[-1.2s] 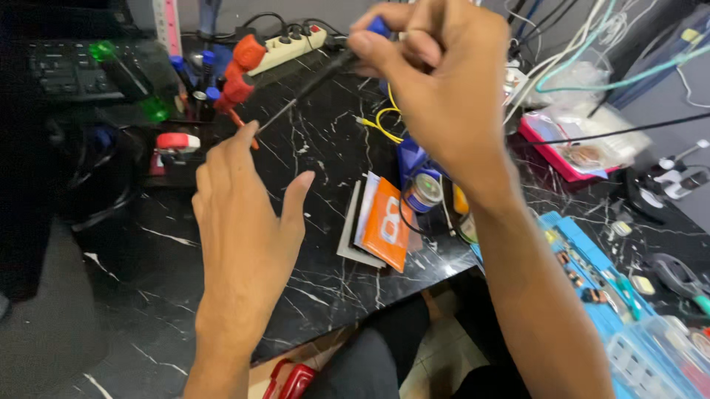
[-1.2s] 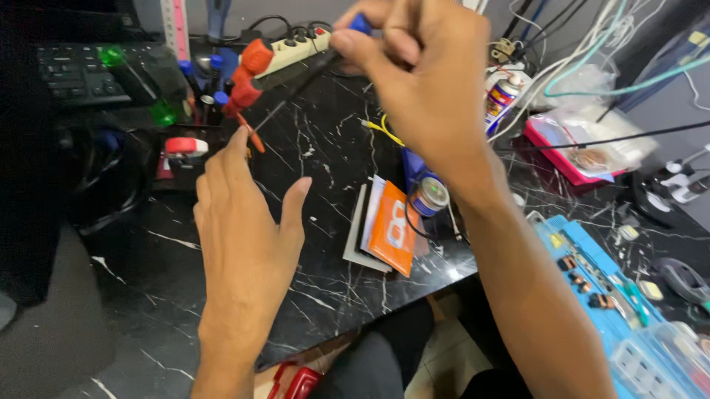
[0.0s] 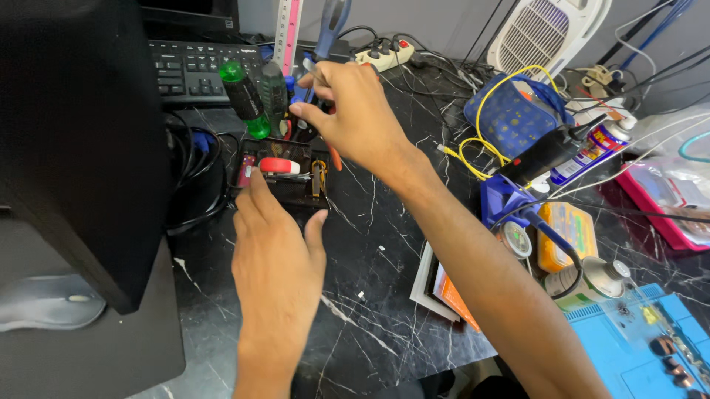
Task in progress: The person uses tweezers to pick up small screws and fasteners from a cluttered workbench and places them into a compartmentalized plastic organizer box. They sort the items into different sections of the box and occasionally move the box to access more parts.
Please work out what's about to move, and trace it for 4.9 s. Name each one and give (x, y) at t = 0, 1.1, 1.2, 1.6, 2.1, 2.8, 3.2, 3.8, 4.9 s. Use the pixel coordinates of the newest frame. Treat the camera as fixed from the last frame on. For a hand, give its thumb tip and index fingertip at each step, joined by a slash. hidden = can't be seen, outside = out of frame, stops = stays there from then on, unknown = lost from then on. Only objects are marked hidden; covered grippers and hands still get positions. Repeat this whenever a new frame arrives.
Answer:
black precision screwdriver with blue cap: hidden (375, 201) (375, 201) (337, 280) (428, 339) hidden hidden hidden hidden
black tool holder with screwdrivers: (284, 172) (287, 188) (298, 209) (292, 309) (415, 396) hidden hidden hidden hidden
metal tweezers: hidden (424, 138) (434, 143) (429, 181) (669, 378) outside outside outside outside
left hand: (322, 213)/(255, 171) (317, 205)/(256, 203) (323, 227)/(263, 228) (321, 322)/(254, 323) (580, 388)/(544, 355) outside outside outside outside
right hand: (292, 106)/(331, 106) (391, 163)/(447, 174) (398, 168)/(447, 177) (384, 214)/(432, 219) (574, 305)/(628, 330) outside outside outside outside

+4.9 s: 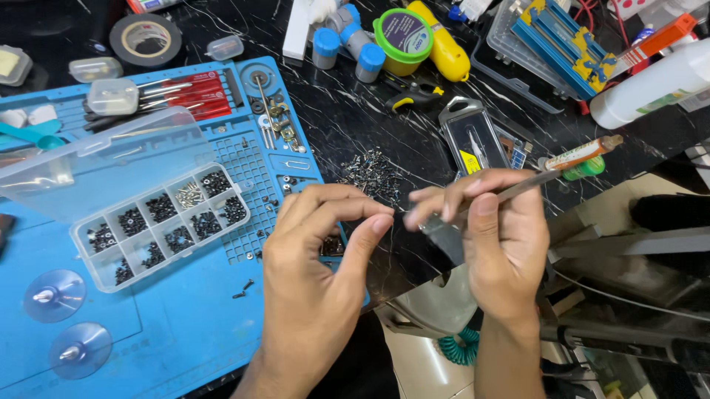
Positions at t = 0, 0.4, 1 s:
metal tweezers: (505, 194) (451, 223) (459, 237)
tiny screw: (394, 213) (383, 226) (379, 231)
left hand: (383, 215)/(388, 214) (375, 237)/(378, 231) (374, 233)/(385, 215)
right hand: (482, 201)/(475, 191) (387, 232)/(399, 223) (387, 231)/(390, 228)

